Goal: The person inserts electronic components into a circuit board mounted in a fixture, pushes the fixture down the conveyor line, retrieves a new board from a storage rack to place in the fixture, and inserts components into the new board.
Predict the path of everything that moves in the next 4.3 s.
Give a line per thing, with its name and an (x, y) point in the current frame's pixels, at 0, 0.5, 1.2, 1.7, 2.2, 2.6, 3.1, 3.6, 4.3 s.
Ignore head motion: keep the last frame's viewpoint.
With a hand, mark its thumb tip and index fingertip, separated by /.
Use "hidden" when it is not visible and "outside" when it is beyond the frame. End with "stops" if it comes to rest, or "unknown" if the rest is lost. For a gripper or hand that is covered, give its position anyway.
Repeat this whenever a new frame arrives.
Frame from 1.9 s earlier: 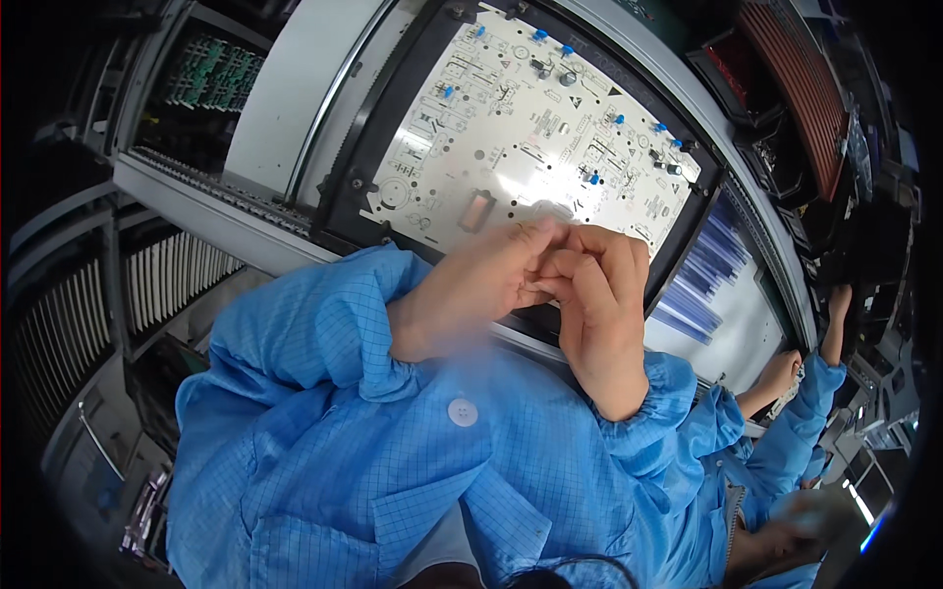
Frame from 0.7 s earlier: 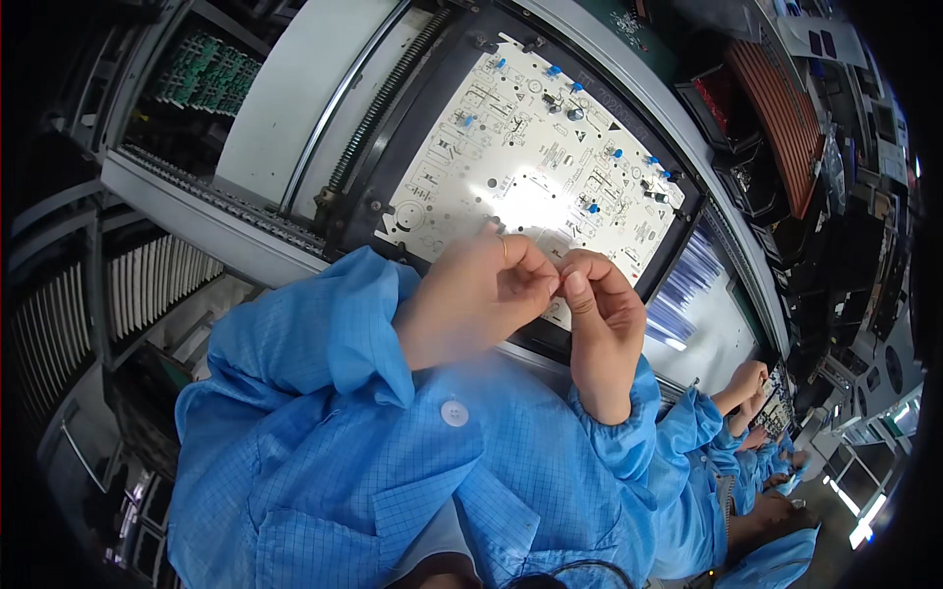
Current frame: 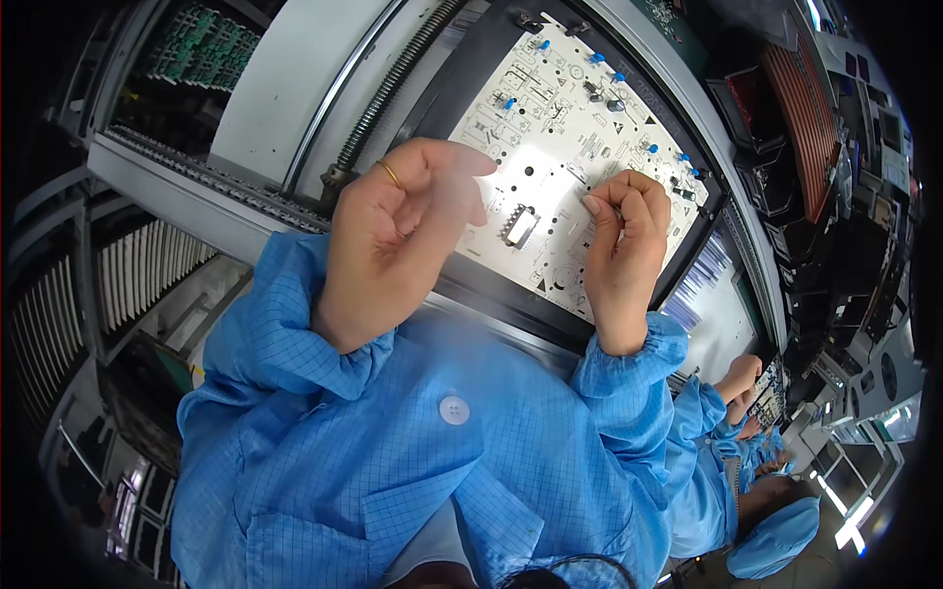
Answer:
black board fixture: (561, 177) (561, 177) (649, 239) (683, 268) (695, 294) (696, 306) stops
white circuit board: (567, 169) (567, 169) (656, 237) (690, 268) (699, 291) (698, 306) stops
black board fixture: hidden hidden (148, 450) hidden hidden hidden (509, 90) (419, 99) (484, 129)
left hand: (467, 194)/(488, 177) (384, 184)/(390, 146) (173, 418)/(180, 427) outside (633, 70)/(620, 61) (772, 234)/(769, 220) (744, 313)/(746, 306) (204, 123)/(211, 102) (275, 141)/(252, 115)
right hand: (596, 202)/(603, 199) (689, 256)/(694, 238) (580, 228)/(561, 204) (564, 186)/(591, 214) (566, 197)/(580, 217) (348, 352)/(349, 175) (574, 217)/(643, 165) (536, 185)/(586, 144) (594, 228)/(625, 187)

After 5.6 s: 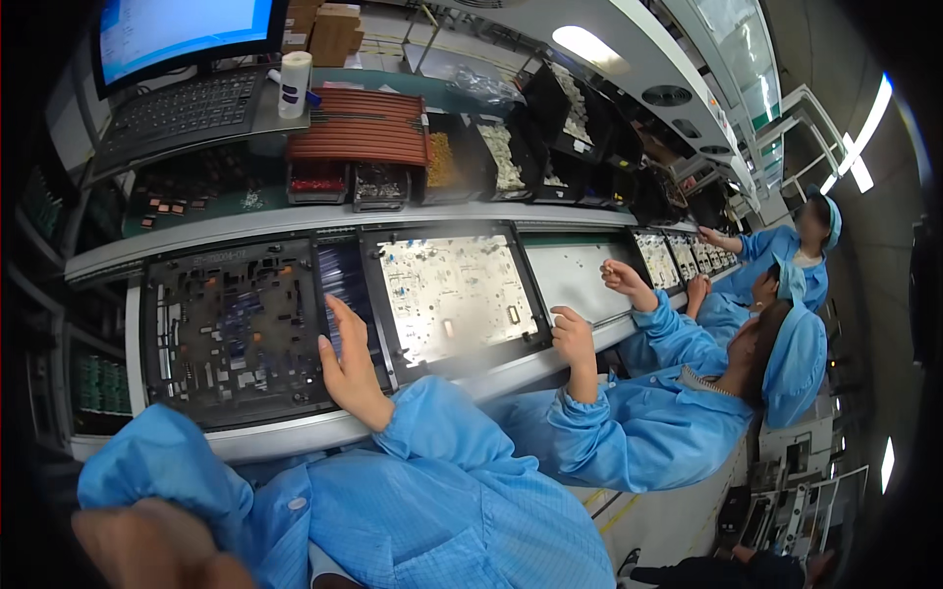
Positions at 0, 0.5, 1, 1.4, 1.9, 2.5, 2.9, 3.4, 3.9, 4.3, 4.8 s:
white circuit board: hidden hidden hidden hidden hidden (173, 328) (208, 333) (217, 352) (226, 350) stops
right hand: (324, 340)/(333, 297) (335, 332)/(337, 300) (292, 389)/(314, 330) (152, 441)/(128, 396) unknown

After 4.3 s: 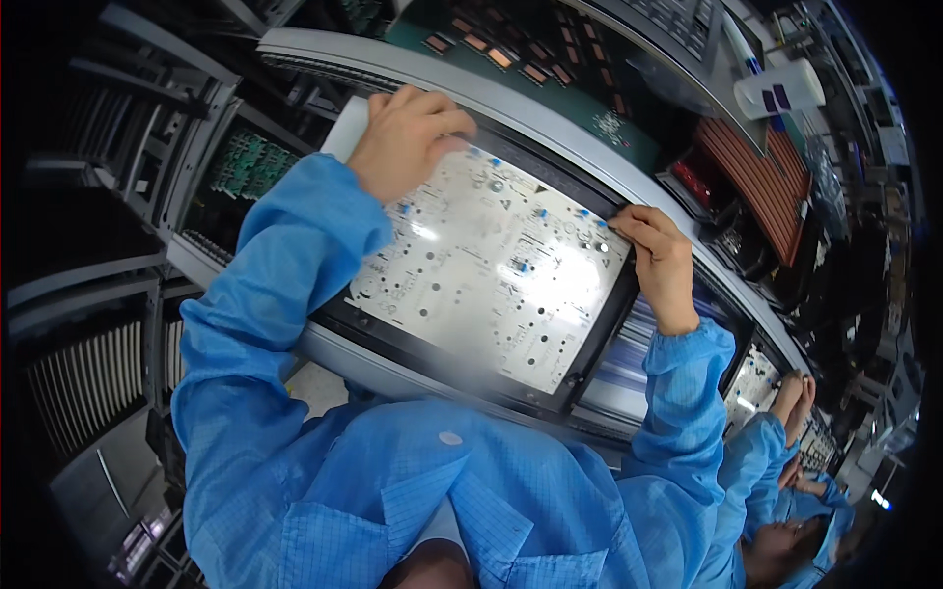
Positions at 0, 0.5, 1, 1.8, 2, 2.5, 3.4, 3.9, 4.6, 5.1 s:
black chip with copper top: hidden hidden hidden hidden hidden hidden hidden (455, 57) (435, 311) (438, 309)
black chip with copper top: hidden hidden hidden hidden hidden hidden hidden hidden (706, 297) (674, 372)
left hand: (458, 144)/(466, 135) (426, 155)/(427, 124) (416, 148)/(428, 139) (350, 290)/(356, 267) (356, 290)/(369, 271) (377, 333)/(372, 320) (464, 76)/(452, 46) (464, 74)/(463, 48) (426, 324)/(445, 307) (424, 323)/(447, 305)
right hand: (636, 238)/(617, 224) (639, 279)/(639, 272) (661, 283)/(660, 256) (572, 380)/(576, 371) (575, 387)/(580, 371) (561, 399)/(548, 386) (651, 143)/(669, 136) (650, 116)/(662, 112) (700, 313)/(720, 275) (675, 372)/(690, 340)

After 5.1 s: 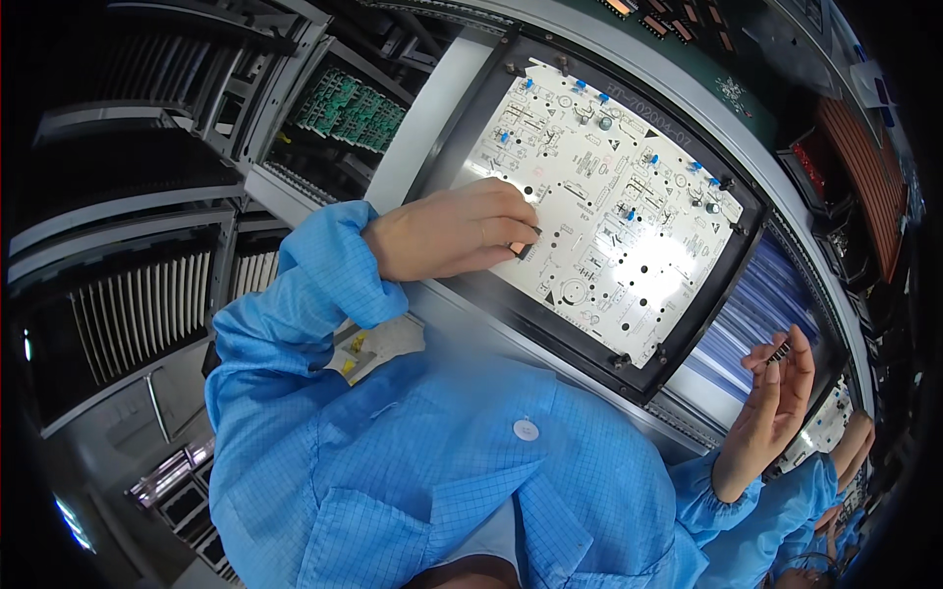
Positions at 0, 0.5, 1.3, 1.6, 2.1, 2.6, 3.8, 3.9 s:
black chip with copper top: (778, 353) (765, 358) (653, 326) (635, 320) (632, 318) (636, 313) (649, 324) (649, 324)
left hand: (505, 260)/(533, 241) (502, 261)/(531, 241) (418, 188)/(430, 156) (399, 171)/(413, 147) (397, 174)/(408, 151) (402, 178)/(414, 154) (671, 240)/(698, 218) (719, 253)/(745, 236)
right hand: (773, 362)/(790, 327) (770, 370)/(783, 335) (650, 355)/(669, 309) (634, 347)/(646, 306) (634, 346)/(643, 320) (645, 351)/(646, 324) (831, 217)/(829, 190) (836, 232)/(839, 205)

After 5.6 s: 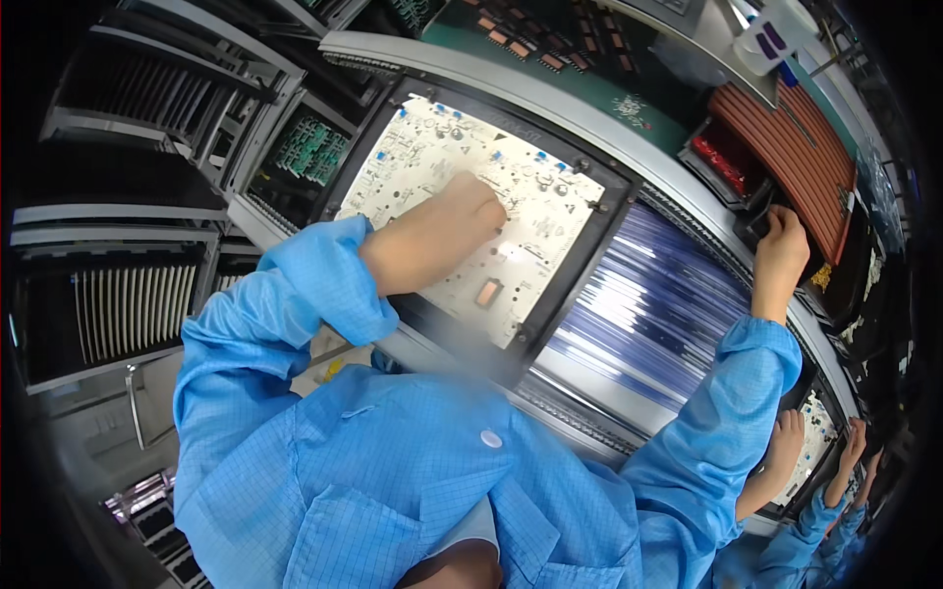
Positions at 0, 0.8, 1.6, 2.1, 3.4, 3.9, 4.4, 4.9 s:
tiny wire-leaded component: hidden (546, 265) (640, 330) (640, 334) (636, 334) (599, 309) (601, 259) (597, 251)
left hand: (491, 239)/(493, 225) (499, 220)/(511, 206) (525, 198)/(540, 183) (527, 201)/(540, 188) (536, 210)/(541, 201) (480, 311)/(507, 283) (484, 272)/(497, 256) (423, 240)/(434, 223)
right hand: (773, 212)/(773, 209) (572, 288)/(562, 273) (658, 335)/(654, 322) (657, 337)/(655, 324) (655, 327)/(651, 319) (623, 300)/(626, 291) (619, 267)/(617, 250) (609, 260)/(630, 229)

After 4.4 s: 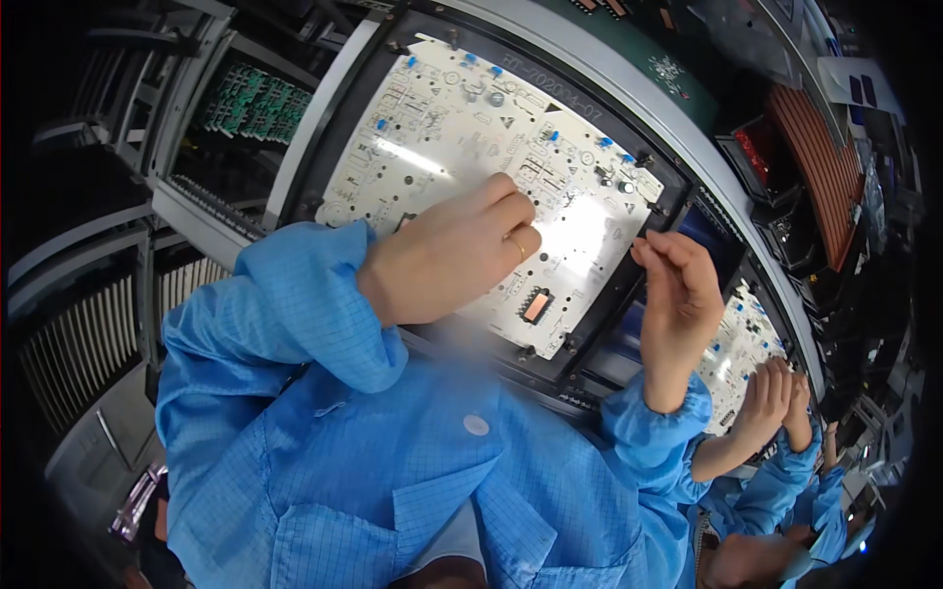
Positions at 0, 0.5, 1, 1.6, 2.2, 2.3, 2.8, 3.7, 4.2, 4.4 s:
small black capacitor: hidden (466, 224) (382, 154) (311, 50) (323, 67) (326, 65) (334, 66) (335, 59) (423, 85) (465, 85)
tiny wire-leaded component: (635, 244) (633, 237) (617, 226) (640, 234) (616, 229) (612, 229) (613, 231) hidden hidden hidden
left hand: (511, 258)/(527, 240) (446, 233)/(466, 216) (368, 171)/(376, 143) (299, 49)/(310, 38) (311, 72)/(321, 58) (313, 71)/(323, 58) (317, 71)/(330, 59) (322, 64)/(333, 53) (408, 92)/(417, 79) (448, 92)/(460, 78)
right hand: (653, 254)/(654, 238) (643, 246)/(672, 222) (631, 238)/(655, 214) (644, 248)/(649, 229) (627, 244)/(640, 218) (624, 242)/(645, 212) (630, 245)/(648, 215) (634, 289)/(643, 270) (623, 299)/(628, 291) (625, 302)/(636, 297)

